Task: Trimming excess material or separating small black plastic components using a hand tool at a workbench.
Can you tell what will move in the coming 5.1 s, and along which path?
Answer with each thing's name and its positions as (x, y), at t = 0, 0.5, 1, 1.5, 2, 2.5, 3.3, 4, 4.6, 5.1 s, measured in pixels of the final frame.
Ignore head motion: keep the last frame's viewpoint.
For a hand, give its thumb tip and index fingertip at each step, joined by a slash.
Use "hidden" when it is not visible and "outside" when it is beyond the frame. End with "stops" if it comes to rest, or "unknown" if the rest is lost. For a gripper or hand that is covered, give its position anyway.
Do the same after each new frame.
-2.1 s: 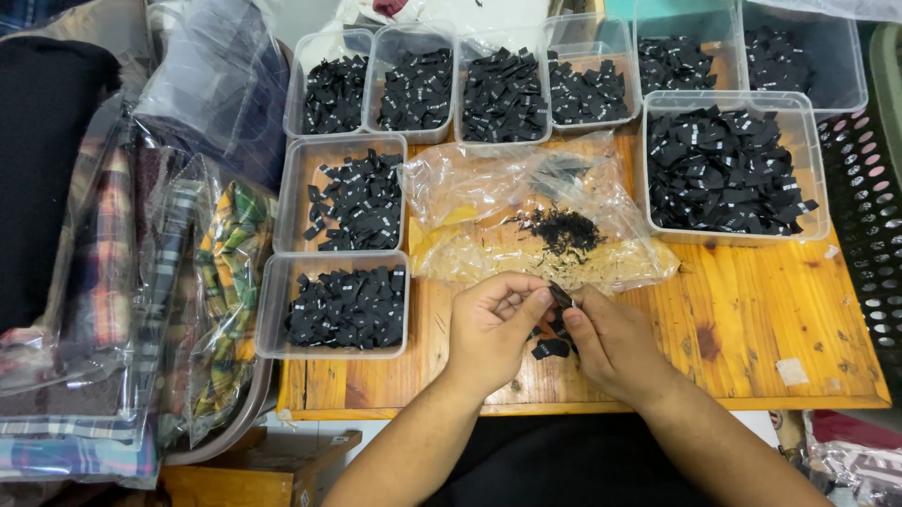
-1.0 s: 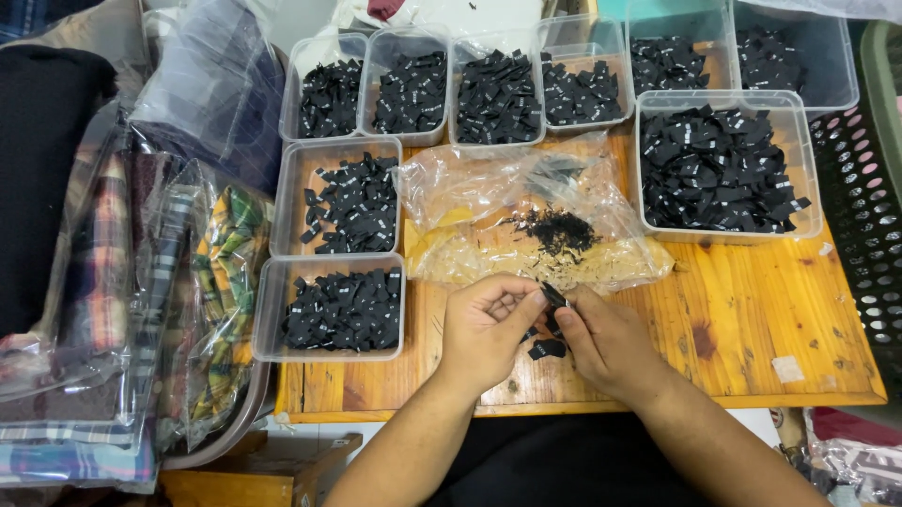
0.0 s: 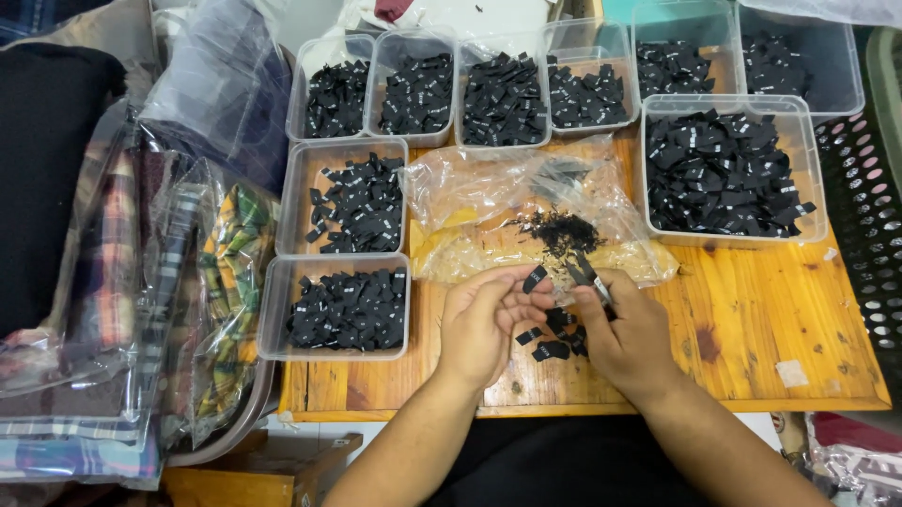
black thread snips: (593, 282) (600, 286) (602, 291) (602, 298) (612, 296) (608, 297) (563, 285) (573, 274) (559, 269) (559, 269)
small black fabric label: (528, 335) (528, 335) (528, 335) (528, 335) hidden hidden (533, 268) (535, 239) (539, 252) (544, 258)
left hand: (509, 279)/(539, 268) (546, 294)/(549, 274) (487, 128)/(496, 117) (503, 140)/(516, 122) (532, 341)/(539, 325) (527, 340)/(528, 333) (528, 272)/(535, 267) (534, 244)/(536, 226) (534, 254)/(540, 248) (541, 261)/(545, 256)
right hand: (582, 285)/(584, 284) (584, 285)/(598, 291) (580, 290)/(594, 289) (577, 296)/(597, 287) (595, 297)/(596, 288) (592, 295)/(588, 289) (571, 298)/(557, 307) (586, 268)/(549, 282) (574, 283)/(558, 293) (571, 282)/(558, 293)

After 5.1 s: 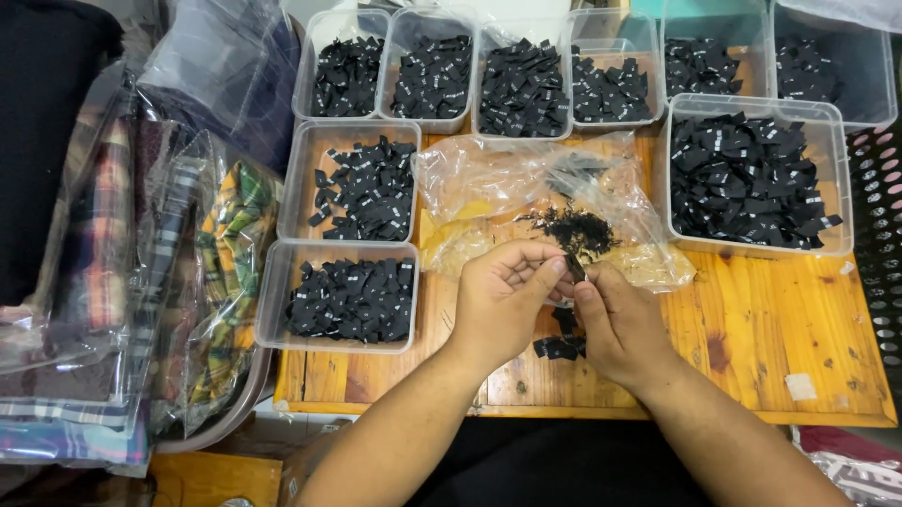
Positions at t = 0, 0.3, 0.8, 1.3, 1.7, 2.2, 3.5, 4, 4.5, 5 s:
black thread snips: (576, 269) (575, 270) (575, 269) (572, 269) (574, 269) (572, 267) (621, 286) (622, 281) (624, 270) (582, 279)
small black fabric label: (567, 258) (566, 259) (565, 258) (563, 257) (563, 257) (565, 259) (567, 269) (577, 289) (577, 268) (565, 264)
left hand: (563, 261)/(566, 256) (561, 261)/(567, 256) (562, 261)/(566, 259) (561, 260)/(565, 259) (562, 260)/(565, 258) (558, 257)/(562, 256) (566, 285)/(572, 235) (573, 303)/(586, 241) (568, 270)/(573, 254) (559, 267)/(566, 262)
right hand: (589, 284)/(572, 294) (587, 284)/(572, 295) (587, 281)/(573, 295) (586, 281)/(574, 294) (584, 281)/(574, 296) (588, 274)/(573, 301) (594, 285)/(585, 272) (588, 280)/(584, 278) (594, 274)/(583, 273) (596, 285)/(573, 309)

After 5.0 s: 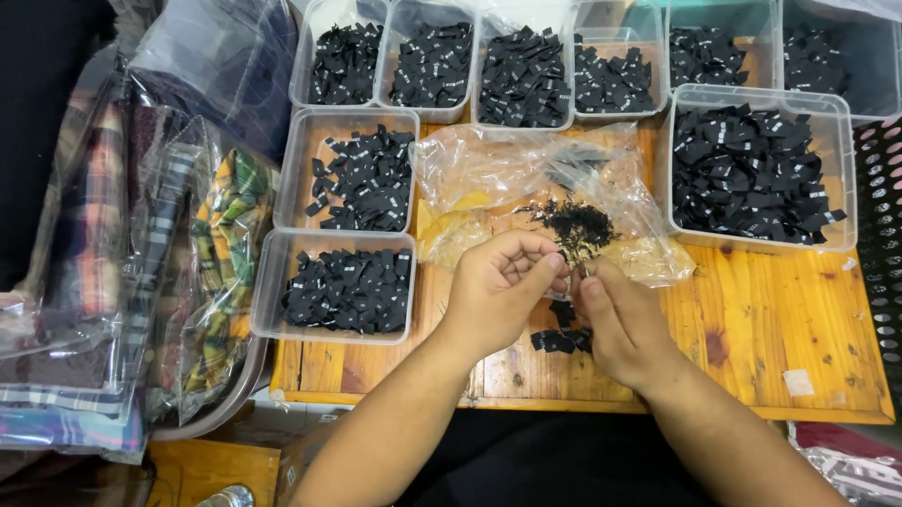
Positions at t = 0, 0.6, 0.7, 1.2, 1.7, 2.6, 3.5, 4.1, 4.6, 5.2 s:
black thread snips: (581, 270) (573, 273) (573, 273) (573, 273) (573, 273) (572, 268) (578, 261) (569, 265) (572, 263) (607, 261)
small black fabric label: (564, 255) (564, 260) (563, 260) (565, 262) (564, 262) (561, 259) (560, 251) (558, 255) (558, 253) (547, 246)
left hand: (558, 258)/(564, 252) (558, 267)/(564, 260) (559, 266)/(564, 261) (558, 267)/(565, 262) (560, 268)/(566, 264) (559, 262)/(562, 260) (555, 253)/(560, 256) (555, 260)/(560, 258) (551, 257)/(558, 255) (521, 243)/(550, 239)
right hand: (595, 277)/(571, 300) (585, 282)/(572, 304) (584, 282)/(572, 303) (585, 278)/(571, 300) (581, 279)/(570, 300) (579, 279)/(574, 304) (590, 266)/(583, 308) (581, 272)/(574, 308) (590, 267)/(576, 306) (616, 255)/(590, 282)

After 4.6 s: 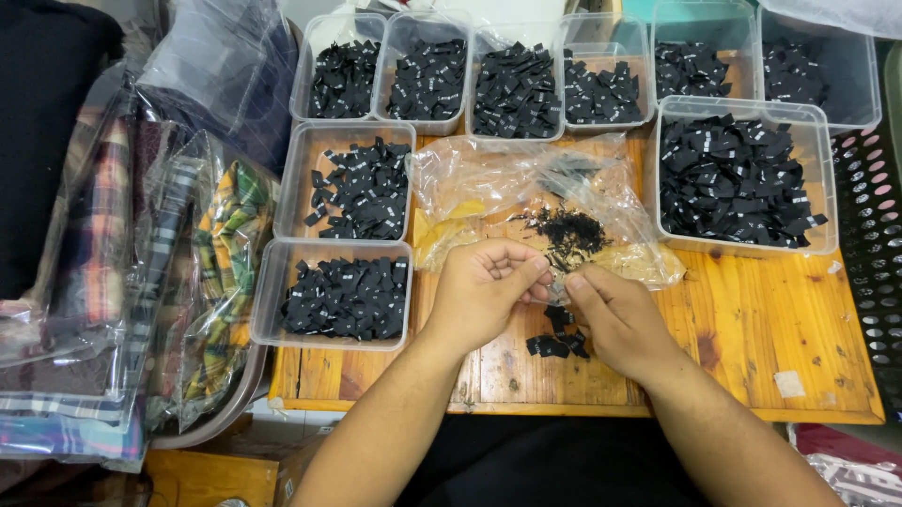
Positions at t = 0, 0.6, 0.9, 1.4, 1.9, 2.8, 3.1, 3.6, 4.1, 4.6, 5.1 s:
black thread snips: (564, 269) (597, 266) (609, 275) (605, 278) (624, 281) (638, 291) (643, 294) (629, 285) (587, 288) (598, 283) (555, 282)
small black fabric label: hidden hidden hidden hidden hidden hidden hidden hidden (547, 296) (554, 282) (526, 272)
left hand: (543, 263)/(549, 261) (514, 249)/(542, 245) (537, 270)/(550, 250) (533, 261)/(554, 258) (564, 250)/(575, 234) (542, 109)/(554, 79) (551, 322)/(560, 312) (536, 331)/(542, 322) (538, 303)/(547, 296) (543, 285)/(550, 279) (529, 271)/(534, 270)
right hand: (581, 273)/(569, 311) (606, 260)/(581, 287) (582, 274)/(580, 264) (583, 279)/(578, 264) (600, 281)/(592, 261) (617, 274)/(614, 259) (616, 276)/(620, 258) (605, 277)/(610, 258) (561, 299)/(560, 290) (581, 284)/(564, 283) (571, 296)/(552, 309)

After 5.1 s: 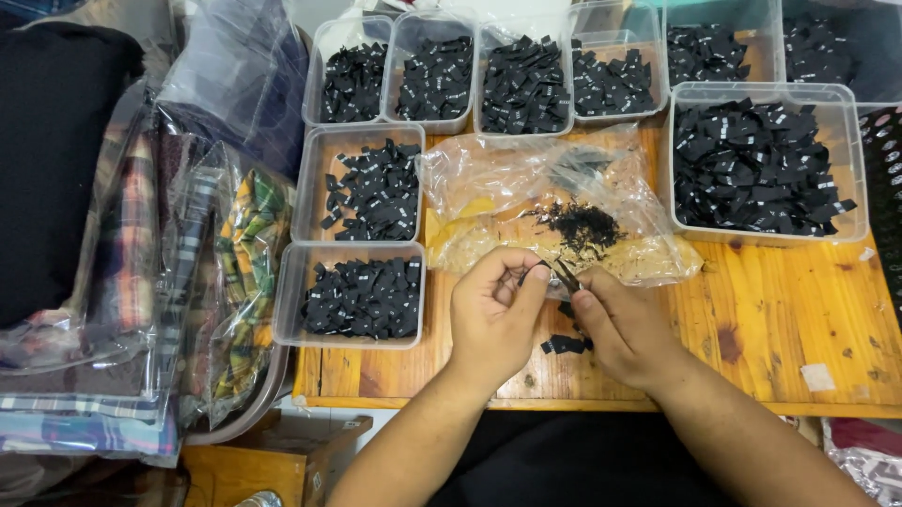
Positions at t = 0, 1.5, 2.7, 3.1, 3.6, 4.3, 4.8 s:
small black fabric label: (537, 270) (555, 266) stops

